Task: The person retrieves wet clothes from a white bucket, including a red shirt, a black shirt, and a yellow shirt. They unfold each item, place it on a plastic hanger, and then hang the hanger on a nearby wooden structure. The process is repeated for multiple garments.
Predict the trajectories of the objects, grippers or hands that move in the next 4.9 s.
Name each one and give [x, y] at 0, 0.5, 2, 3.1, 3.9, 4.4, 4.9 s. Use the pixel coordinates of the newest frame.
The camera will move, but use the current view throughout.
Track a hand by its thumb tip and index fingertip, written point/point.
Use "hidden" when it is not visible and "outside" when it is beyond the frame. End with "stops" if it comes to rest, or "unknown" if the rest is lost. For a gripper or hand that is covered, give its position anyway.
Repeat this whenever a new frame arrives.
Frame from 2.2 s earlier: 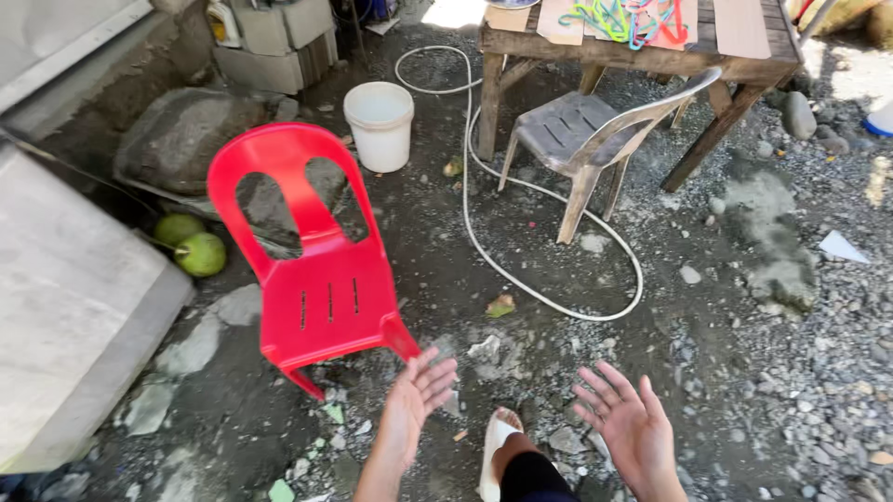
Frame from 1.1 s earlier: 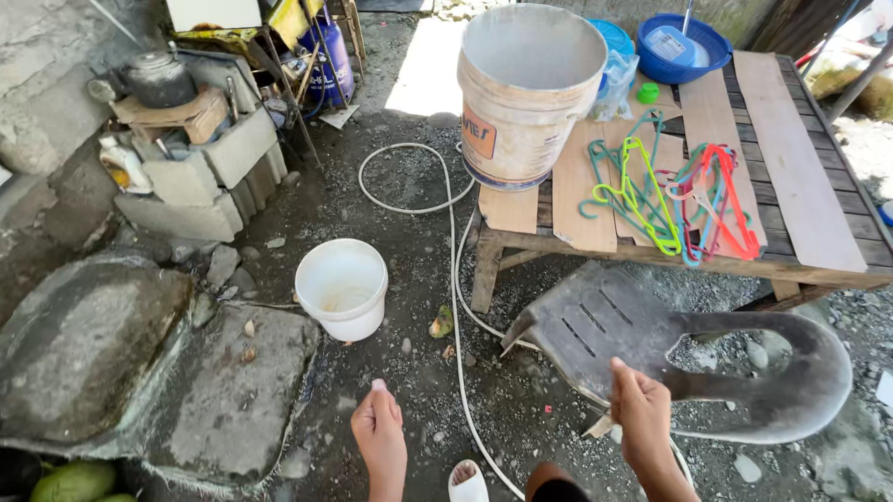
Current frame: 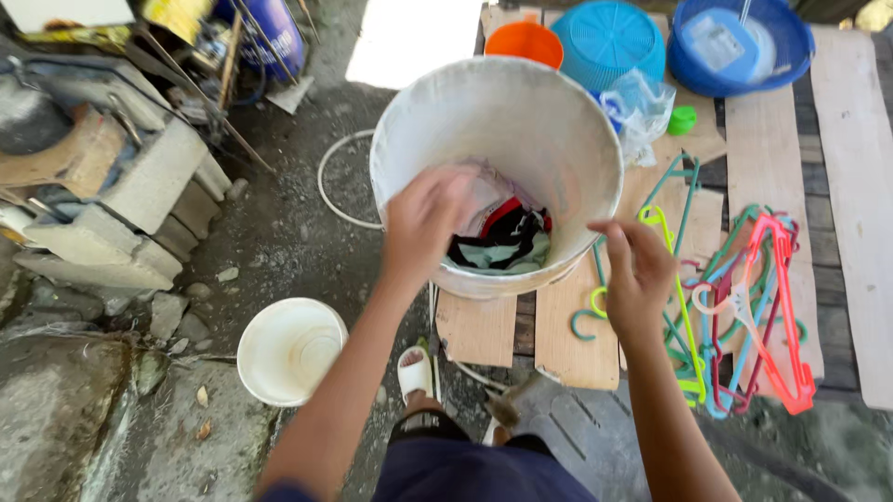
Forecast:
red and white jersey: [488, 198] [468, 209] [438, 157] [559, 114] outside outside outside
left hand: [458, 190]/[470, 183] [513, 220]/[507, 211] [370, 19]/[410, 60] [461, 196]/[484, 185] [662, 444]/[685, 485] [687, 485]/[701, 490] outside
right hand: [613, 231]/[599, 228] [584, 198]/[583, 191] [488, 253]/[492, 167] [663, 102]/[601, 50] outside outside outside

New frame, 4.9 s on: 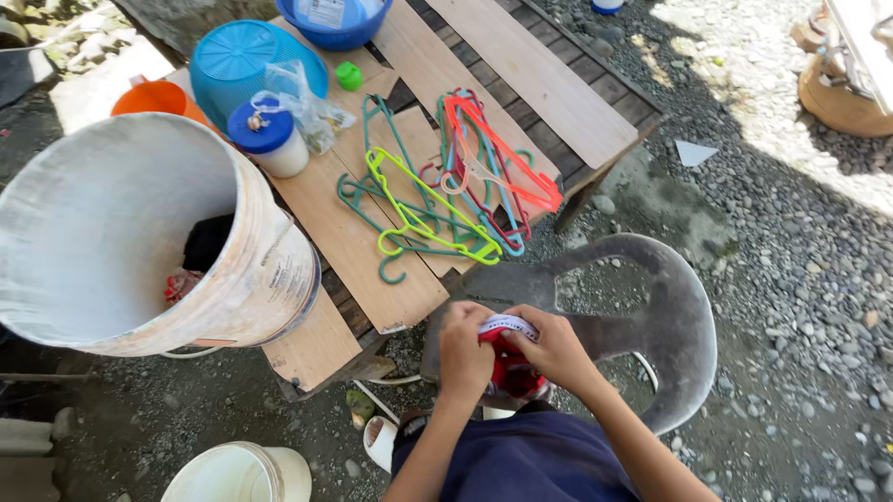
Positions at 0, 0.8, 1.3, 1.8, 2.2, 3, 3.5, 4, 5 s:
red and white jersey: [511, 356] [478, 319] [477, 330] [474, 282] [509, 256] [495, 342] [520, 339] [498, 341] [490, 320]
left hand: [480, 335]/[486, 311] [546, 322]/[558, 327] [456, 270]/[482, 286] [468, 359]/[463, 370] [507, 312]/[491, 312] [499, 310]/[514, 306] [587, 333]/[611, 328] [406, 318]/[423, 319] [508, 328]/[525, 332]
right hand: [507, 332]/[507, 316] [468, 301]/[448, 310] [462, 310]/[456, 315] [517, 271]/[462, 233] [567, 272]/[511, 222] [506, 339]/[494, 337] [455, 302]/[432, 303] [549, 324]/[530, 326] [497, 342]/[488, 347]

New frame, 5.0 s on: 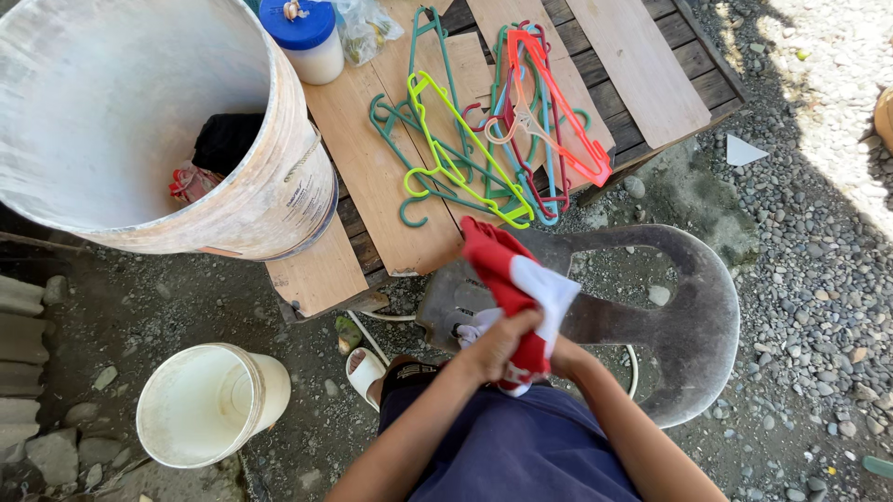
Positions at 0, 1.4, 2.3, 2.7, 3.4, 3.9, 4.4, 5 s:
red and white jersey: [519, 296] [487, 307] [549, 303] [522, 333] [519, 335] [516, 345] [525, 299] [513, 309]
left hand: [540, 311]/[554, 318] [519, 299]/[552, 294] [461, 262]/[449, 283] [466, 337]/[447, 335] [447, 317]/[446, 309] [436, 321]/[447, 303] [458, 310]/[453, 286] [510, 323]/[493, 294]
right hand: [518, 318]/[506, 319] [535, 365]/[536, 340] [662, 280]/[664, 264] [609, 330]/[584, 322] [584, 383]/[586, 331] [569, 389]/[570, 330] [613, 312]/[603, 290] [546, 324]/[531, 282]

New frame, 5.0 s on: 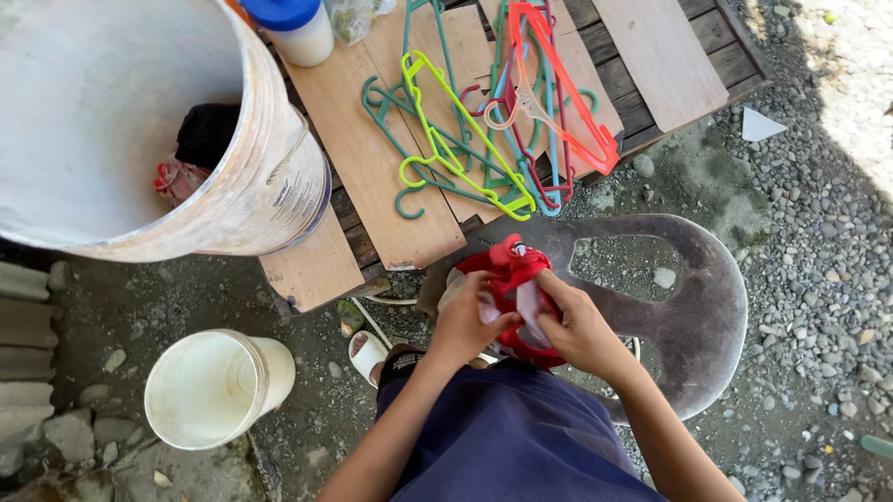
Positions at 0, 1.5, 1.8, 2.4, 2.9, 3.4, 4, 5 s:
red and white jersey: [511, 300] [408, 322] [401, 312] [433, 299] [436, 301] [442, 305] [467, 306] [503, 298]
neon yellow plastic hanger: [456, 141] [397, 141] [387, 139] [476, 288] [487, 311] [504, 307] [562, 305] [512, 297]
left hand: [508, 313]/[491, 283] [377, 338]/[388, 339] [353, 306]/[367, 296] [433, 284]/[447, 269] [381, 267]/[391, 276] [441, 319]/[456, 293] [469, 303]/[469, 286] [417, 276]/[416, 269]
right hand: [545, 316]/[530, 272] [448, 213]/[449, 195] [459, 190]/[458, 179] [552, 302]/[544, 292] [570, 327]/[568, 317] [581, 323]/[570, 318] [503, 320]/[496, 300] [592, 298]/[588, 281]

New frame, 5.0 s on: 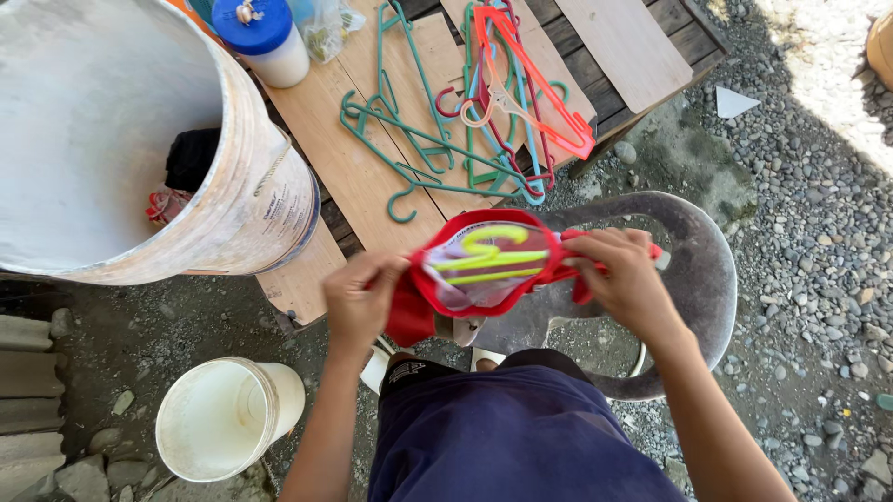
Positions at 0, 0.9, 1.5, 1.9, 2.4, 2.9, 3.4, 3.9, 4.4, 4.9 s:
red and white jersey: [486, 272] [514, 266] [499, 264] [514, 243] [618, 262] [579, 323] [567, 302] [691, 292] [615, 276] [615, 276]
neon yellow plastic hanger: [488, 259] [526, 245] [527, 238] [608, 233] [845, 294] [610, 289] [671, 260] [872, 318] hidden hidden
left hand: [400, 260]/[399, 254] [417, 253]/[411, 238] [418, 230]/[408, 212] [466, 251]/[464, 222] [496, 199]/[495, 168] [540, 286]/[543, 267] [599, 304]/[625, 301] [542, 237]/[559, 240] [494, 245]/[511, 246] [273, 246]/[280, 232]
right hand: [571, 262]/[566, 247] [654, 250]/[645, 236] [617, 269]/[614, 253] [674, 301]/[661, 300] [826, 366]/[817, 353] [701, 323]/[703, 312] [615, 315]/[609, 300] [822, 391]/[815, 373] [731, 357]/[756, 361] [504, 165]/[501, 153]

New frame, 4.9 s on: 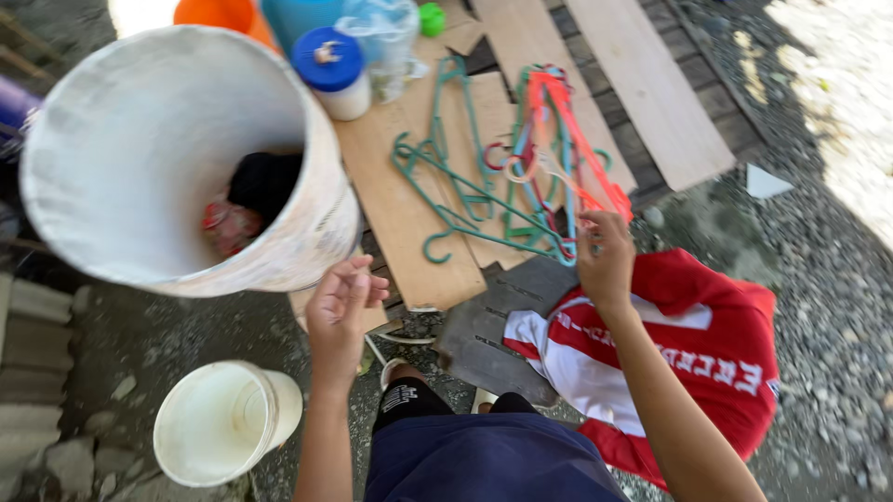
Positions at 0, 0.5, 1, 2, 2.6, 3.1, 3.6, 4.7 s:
black shirt: [264, 183] [264, 183] [281, 220] [209, 58] [537, 315] [588, 362] [617, 352] [626, 352]
left hand: [364, 278]/[370, 264] [70, 182]/[92, 175] [262, 183]/[254, 147] outside [520, 285]/[547, 290] [559, 324]/[545, 290] [544, 309]/[573, 328] [592, 353]/[575, 325]
right hand: [583, 228]/[581, 216] [143, 141]/[106, 121] [200, 193]/[185, 180] [371, 54]/[335, 23] [606, 342]/[625, 297] [664, 355]/[640, 341] [702, 348]/[704, 324] [668, 330]/[630, 327]

